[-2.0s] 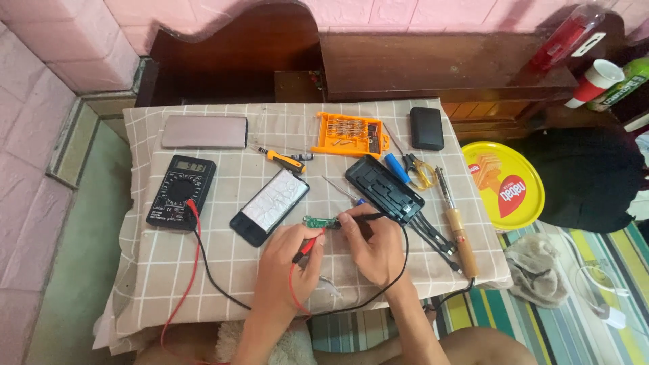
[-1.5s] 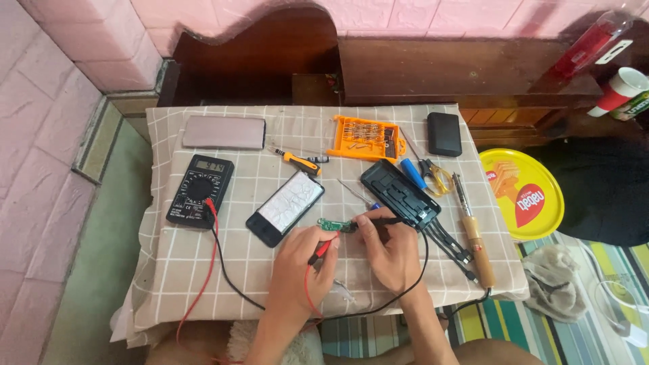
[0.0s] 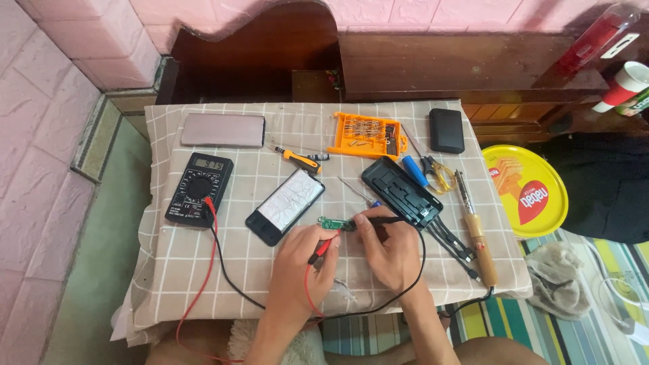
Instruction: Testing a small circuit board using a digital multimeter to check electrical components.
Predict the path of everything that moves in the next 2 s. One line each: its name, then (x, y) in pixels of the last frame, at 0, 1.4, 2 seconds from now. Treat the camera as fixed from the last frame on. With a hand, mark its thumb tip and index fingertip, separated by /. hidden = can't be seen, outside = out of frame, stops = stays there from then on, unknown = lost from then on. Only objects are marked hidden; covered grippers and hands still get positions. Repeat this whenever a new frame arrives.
red multimeter probe: (321, 248) (320, 250) (299, 235)
black multimeter probe: (380, 220) (386, 222) (363, 201)
left hand: (337, 247)/(336, 238) (333, 249)/(332, 241) (313, 229)/(311, 225)
right hand: (359, 220)/(359, 220) (365, 223)/(363, 225) (339, 201)/(336, 205)

